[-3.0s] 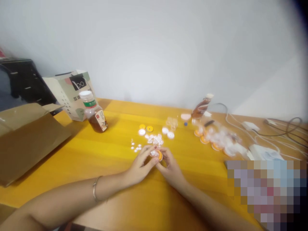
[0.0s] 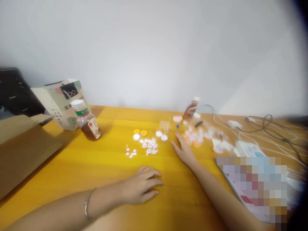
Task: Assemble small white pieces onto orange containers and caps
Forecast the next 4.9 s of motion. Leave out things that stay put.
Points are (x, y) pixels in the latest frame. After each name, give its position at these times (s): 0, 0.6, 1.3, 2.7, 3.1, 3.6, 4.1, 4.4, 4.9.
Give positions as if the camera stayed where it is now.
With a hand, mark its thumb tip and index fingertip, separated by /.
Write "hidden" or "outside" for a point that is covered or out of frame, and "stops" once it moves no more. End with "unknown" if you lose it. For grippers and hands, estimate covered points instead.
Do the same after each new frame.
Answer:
orange round base: (137, 132) (137, 132) (137, 132) (137, 132) (133, 132) (136, 145) (145, 165) stops
left hand: (158, 193)/(165, 184) (158, 194)/(165, 186) (134, 142)/(137, 138) (129, 137)/(132, 132) (130, 137)/(132, 134) (134, 149)/(134, 145) (143, 172)/(148, 162) (135, 153)/(138, 148) (125, 147)/(128, 146)
right hand: (173, 142)/(174, 133) (177, 140)/(180, 132) (167, 147)/(163, 141) stops

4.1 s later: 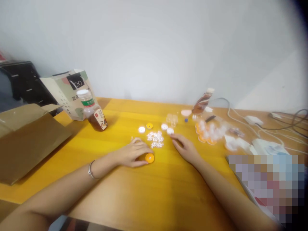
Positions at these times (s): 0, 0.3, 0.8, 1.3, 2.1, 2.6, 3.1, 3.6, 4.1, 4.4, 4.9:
tiny white gear: (133, 141) (133, 141) (133, 141) (133, 141) (139, 145) hidden hidden hidden (150, 154) stops
left hand: (148, 164)/(153, 154) (140, 145)/(143, 140) (130, 139)/(133, 138) (132, 137)/(134, 138) (139, 144)/(143, 142) (147, 155)/(149, 155) (148, 157)/(152, 157) (147, 157)/(151, 155) stops
right hand: (174, 141)/(170, 137) (174, 141)/(170, 137) (175, 141)/(170, 137) (173, 142)/(167, 139) (152, 161)/(147, 149) (152, 160)/(150, 152) (151, 161)/(150, 151) (153, 159)/(152, 154) (153, 159)/(151, 157) stops

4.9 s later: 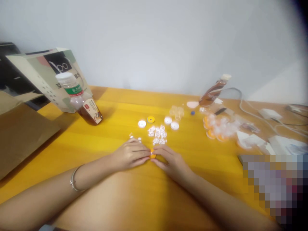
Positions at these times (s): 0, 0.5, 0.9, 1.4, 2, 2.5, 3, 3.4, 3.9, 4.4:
tiny white gear: (135, 144) (135, 144) (135, 144) (135, 144) (135, 144) (142, 150) (149, 158) stops
left hand: (147, 158)/(153, 155) (147, 159)/(152, 158) (142, 151)/(148, 148) (135, 151)/(138, 142) (136, 145)/(137, 144) (147, 160)/(151, 158) (149, 159)/(150, 161) (138, 147)/(143, 147) (132, 143)/(132, 143) (134, 144)/(135, 143)

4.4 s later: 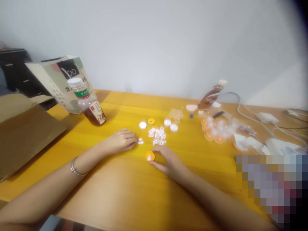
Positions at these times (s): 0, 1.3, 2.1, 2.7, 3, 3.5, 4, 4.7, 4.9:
orange round base: (150, 156) (149, 159) (150, 159) (151, 158) (151, 157) (153, 155) (153, 153) (154, 148) (155, 146)
tiny white gear: (149, 158) (149, 161) (149, 161) (149, 161) (149, 161) (152, 158) (152, 155) (154, 151) (155, 149)
tiny white gear: (135, 143) hidden hidden hidden hidden (151, 153) (151, 151) (153, 146) (155, 144)
white round cap: (142, 125) (142, 125) (142, 125) (142, 125) (142, 125) (142, 125) (142, 126) (146, 134) (148, 138)
left hand: (135, 144)/(136, 143) (145, 158)/(147, 159) (144, 160)/(150, 159) (149, 159)/(150, 159) (149, 157)/(151, 158) (149, 154)/(152, 153) (141, 135)/(144, 128) (143, 134)/(143, 134) (146, 139)/(144, 141)
right hand: (153, 161)/(151, 153) (151, 163)/(148, 159) (151, 163)/(149, 159) (151, 162)/(150, 155) (151, 162)/(150, 155) (153, 161)/(152, 153) (153, 158)/(152, 149) (155, 153)/(153, 143) (156, 152)/(154, 142)

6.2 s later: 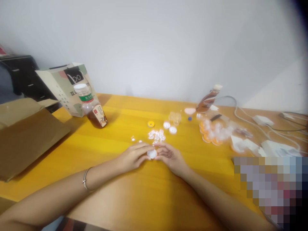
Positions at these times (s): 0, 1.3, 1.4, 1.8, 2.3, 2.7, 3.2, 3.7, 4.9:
white round cap: (152, 154) (151, 156) (151, 156) (150, 158) (152, 170) stops
small white patterned piece: hidden hidden hidden (161, 144) (160, 146) (160, 146) (159, 146) (154, 153) (152, 154)
small white patterned piece: hidden hidden hidden hidden (151, 137) (152, 137) (149, 142) (151, 144) (153, 150)
left hand: (150, 157)/(157, 149) (151, 163)/(153, 152) (152, 163)/(154, 153) (149, 163)/(154, 157) (151, 179)/(159, 167) (152, 151)/(154, 140) (148, 148)/(150, 147) (146, 147)/(150, 145) (150, 149)/(155, 147)
right hand: (155, 158)/(155, 146) (155, 159)/(155, 148) (155, 159)/(155, 149) (161, 147)/(162, 145) (161, 147)/(159, 144) (161, 146)/(160, 148) (160, 147)/(160, 148) (155, 151)/(157, 152) (153, 152)/(150, 155)

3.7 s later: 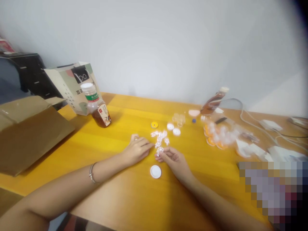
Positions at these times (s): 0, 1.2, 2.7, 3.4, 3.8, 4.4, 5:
small white patterned piece: (154, 145) (156, 151) (156, 153) (157, 152) (156, 153) (157, 153) (160, 149)
left hand: (149, 148)/(154, 146) (154, 150)/(159, 148) (155, 151)/(159, 151) (156, 153)/(158, 151) (157, 153)/(159, 153) (156, 152)/(159, 152) (155, 137)/(155, 135)
right hand: (159, 152)/(160, 154) (157, 154)/(154, 156) (156, 158)/(154, 162) (155, 157)/(154, 162) (155, 158)/(155, 164) (160, 154)/(156, 154) (161, 153)/(164, 153)

